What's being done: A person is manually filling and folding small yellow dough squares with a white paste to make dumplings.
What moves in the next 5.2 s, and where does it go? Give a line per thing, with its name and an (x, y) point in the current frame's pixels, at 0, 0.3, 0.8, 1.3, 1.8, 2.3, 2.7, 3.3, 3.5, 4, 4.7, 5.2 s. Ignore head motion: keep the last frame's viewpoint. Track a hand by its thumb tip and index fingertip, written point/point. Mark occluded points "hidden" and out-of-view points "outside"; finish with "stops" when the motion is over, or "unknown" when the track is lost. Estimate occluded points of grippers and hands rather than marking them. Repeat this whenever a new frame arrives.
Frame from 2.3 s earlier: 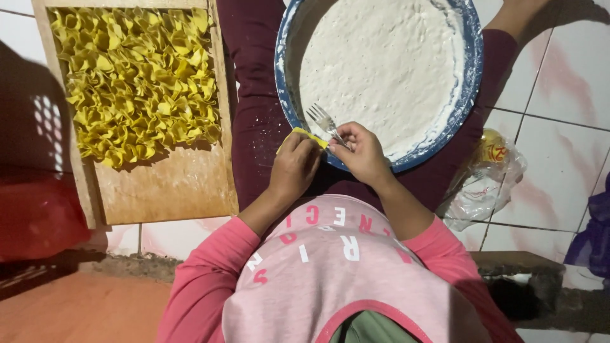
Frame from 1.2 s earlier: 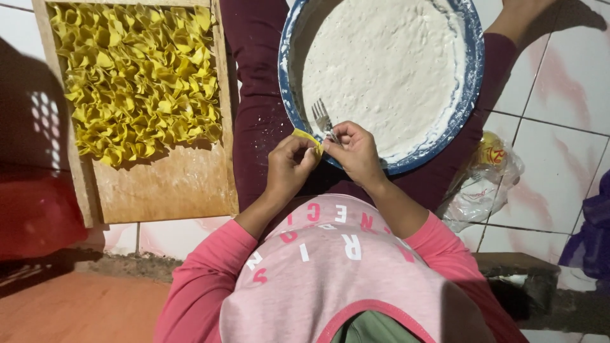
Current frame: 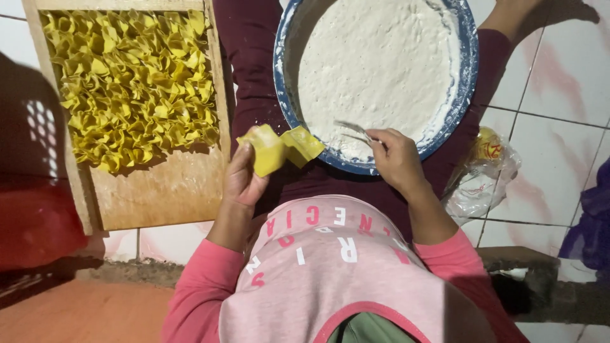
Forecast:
metal fork: (368, 135) (373, 144) (377, 155) (374, 156) (371, 156) (369, 155) (368, 149) (338, 151) (340, 154) (348, 155) (367, 139) (338, 156)
yellow dough square: (264, 150) (279, 147) (281, 148) (281, 148) (282, 148) (282, 148) (280, 146) (309, 145) (307, 146) (301, 148) (304, 148) (303, 142)
left hand: (249, 148)/(253, 130) (261, 142)/(271, 125) (263, 141)/(273, 124) (263, 142)/(275, 126) (264, 141)/(275, 125) (264, 141)/(275, 125) (258, 139)/(272, 122) (285, 133)/(298, 130) (282, 133)/(296, 130) (283, 131)/(294, 141) (279, 133)/(295, 138) (277, 128)/(297, 127)
right hand: (373, 141)/(366, 134) (379, 145)/(367, 140) (384, 153)/(367, 149) (382, 157)/(368, 155) (373, 157)/(366, 154) (363, 156)/(358, 151) (372, 154)/(365, 148) (345, 155)/(337, 148) (347, 156)/(339, 151) (361, 151)/(353, 151) (370, 141)/(364, 138) (345, 157)/(335, 157)

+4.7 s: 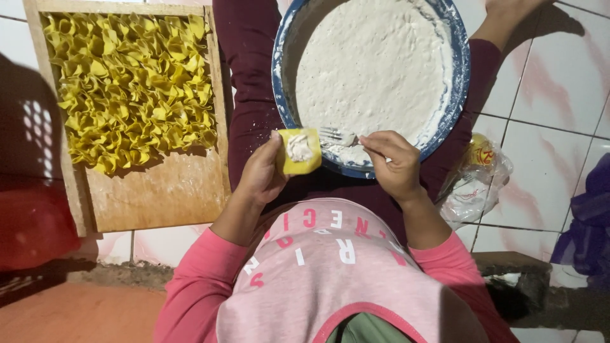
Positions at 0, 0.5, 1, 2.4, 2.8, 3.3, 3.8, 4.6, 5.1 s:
metal fork: (360, 141) (333, 158) (334, 154) (337, 164) (345, 160) (342, 164) (338, 171) (356, 148) (341, 151)
yellow dough square: (299, 151) (299, 145) (296, 146) (310, 156) (307, 162) (317, 164) (316, 166) (325, 163) (327, 155)
left hand: (274, 136)/(291, 141) (272, 131)/(292, 131) (268, 132)/(289, 135) (298, 142)/(311, 158) (296, 140)/(318, 140) (315, 162)/(320, 150) (316, 167)/(318, 155) (315, 163)/(316, 152) (313, 163)/(321, 146)
right hand: (364, 144)/(358, 140) (339, 159)/(330, 159) (343, 155)/(333, 153) (325, 161)/(319, 151) (325, 160)/(325, 156) (323, 163)/(324, 162) (320, 165)/(322, 167) (338, 155)/(337, 161) (321, 163)/(330, 155)

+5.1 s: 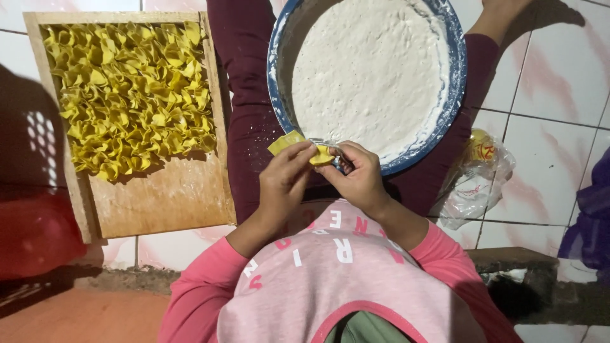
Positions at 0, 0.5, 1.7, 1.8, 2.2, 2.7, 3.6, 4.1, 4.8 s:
metal fork: (337, 152) (332, 163) (359, 149) (359, 149) (359, 150) (361, 149) (361, 150) (339, 151) (345, 147)
yellow dough square: (322, 156) (321, 164) (189, 169) (196, 164) (206, 153) (210, 148) (213, 160) stops
yellow dough square: (286, 144) (286, 144) (286, 144) (286, 144) (286, 144) (286, 144) (292, 143) (295, 144) (276, 155)
left hand: (311, 164)/(317, 148) (315, 169)/(322, 158) (193, 171)/(185, 170) (201, 168)/(193, 168) (212, 159)/(205, 161) (219, 157)/(210, 159) (318, 162)/(310, 154) (311, 156)/(309, 156) (253, 150)/(261, 140)
right hand: (318, 165)/(327, 156) (322, 164)/(323, 164) (349, 152)/(343, 149) (348, 152)/(343, 149) (349, 153)/(344, 150) (350, 153)/(345, 149) (365, 158)/(359, 149) (335, 164)/(338, 151) (356, 153)/(346, 148)

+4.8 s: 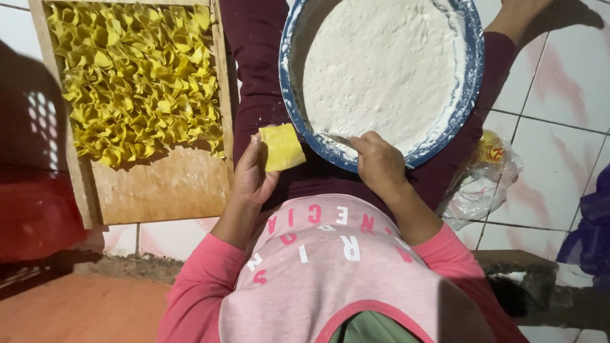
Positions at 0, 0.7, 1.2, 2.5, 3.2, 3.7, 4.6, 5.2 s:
metal fork: (351, 142) (361, 149) (362, 141) (338, 142) (350, 139) (345, 137) (334, 148) (330, 152)
yellow dough square: (281, 147) (284, 143) (284, 142) (308, 135) (272, 130) (273, 133) (290, 132) (312, 147)
left hand: (256, 140)/(265, 130) (270, 141)/(276, 128) (268, 140)/(275, 130) (286, 128)/(297, 122) (247, 128)/(256, 124) (251, 130)/(260, 126) (267, 127)/(276, 121) (298, 128)/(319, 135)
right hand: (361, 149)/(351, 142) (363, 150)/(357, 147) (366, 145)/(360, 139) (344, 147)/(336, 138) (355, 145)/(350, 139) (350, 142)/(345, 139) (345, 152)/(337, 147) (330, 147)/(328, 146)

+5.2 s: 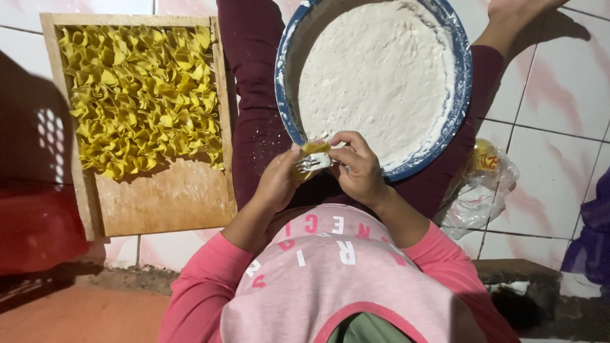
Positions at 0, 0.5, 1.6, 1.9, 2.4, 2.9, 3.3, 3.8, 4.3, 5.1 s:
metal fork: (328, 161) (333, 165) (329, 170) (328, 169) (351, 150) (350, 148) (343, 150) (339, 155) (342, 161) (346, 150)
yellow dough square: (311, 157) (311, 171) (316, 169) (316, 171) (323, 164) (325, 165) (325, 159) (329, 159) (314, 156) (327, 172)
left hand: (296, 139)/(317, 145) (307, 146)/(324, 142) (315, 167)/(317, 155) (318, 170)/(318, 156) (316, 163)/(318, 153) (320, 165)/(321, 155) (319, 161)/(317, 150) (318, 172)/(326, 153) (315, 159)/(313, 145) (323, 177)/(330, 170)
right hand: (327, 157)/(326, 156) (326, 163)/(326, 163) (325, 166)/(324, 167) (326, 167)/(325, 169) (338, 156)/(335, 160) (333, 152)/(337, 161) (319, 169)/(334, 166) (329, 159)/(328, 162) (327, 167)/(329, 148) (329, 153)/(332, 153)

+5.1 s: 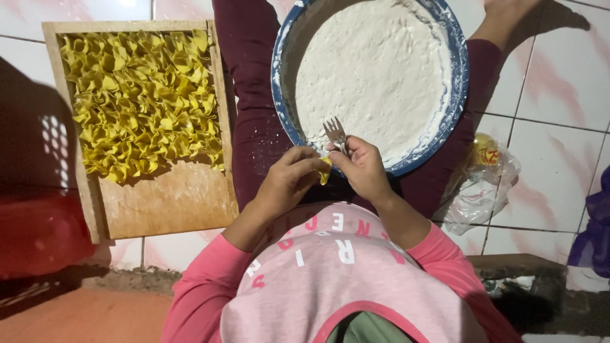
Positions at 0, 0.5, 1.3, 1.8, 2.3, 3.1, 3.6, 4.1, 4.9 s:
metal fork: (342, 147) (352, 150) (354, 147) (356, 147) (355, 146) (356, 153) (350, 153) (342, 144) (344, 144)
yellow dough square: (324, 170) (261, 157) (196, 150) (196, 146) (196, 143) hidden hidden hidden hidden
clear plastic bag of yellow wrappers: (480, 181) (480, 181) (480, 181) (480, 181) (480, 181) (480, 181) (480, 181) (480, 168) (472, 172)
left hand: (320, 174)/(327, 167) (258, 162)/(260, 161) (208, 161)/(207, 162) (213, 168)/(205, 151) (219, 154)/(198, 135) (334, 178)/(336, 171) (359, 182)/(349, 187) (357, 176)/(355, 185) (359, 175)/(352, 184)
right hand: (325, 151)/(329, 151) (337, 155)/(337, 147) (343, 149)/(341, 143) (344, 149)/(342, 143) (344, 150)/(343, 143) (356, 155)/(352, 146) (370, 153)/(367, 144) (467, 170)/(469, 163) (459, 163)/(458, 164)

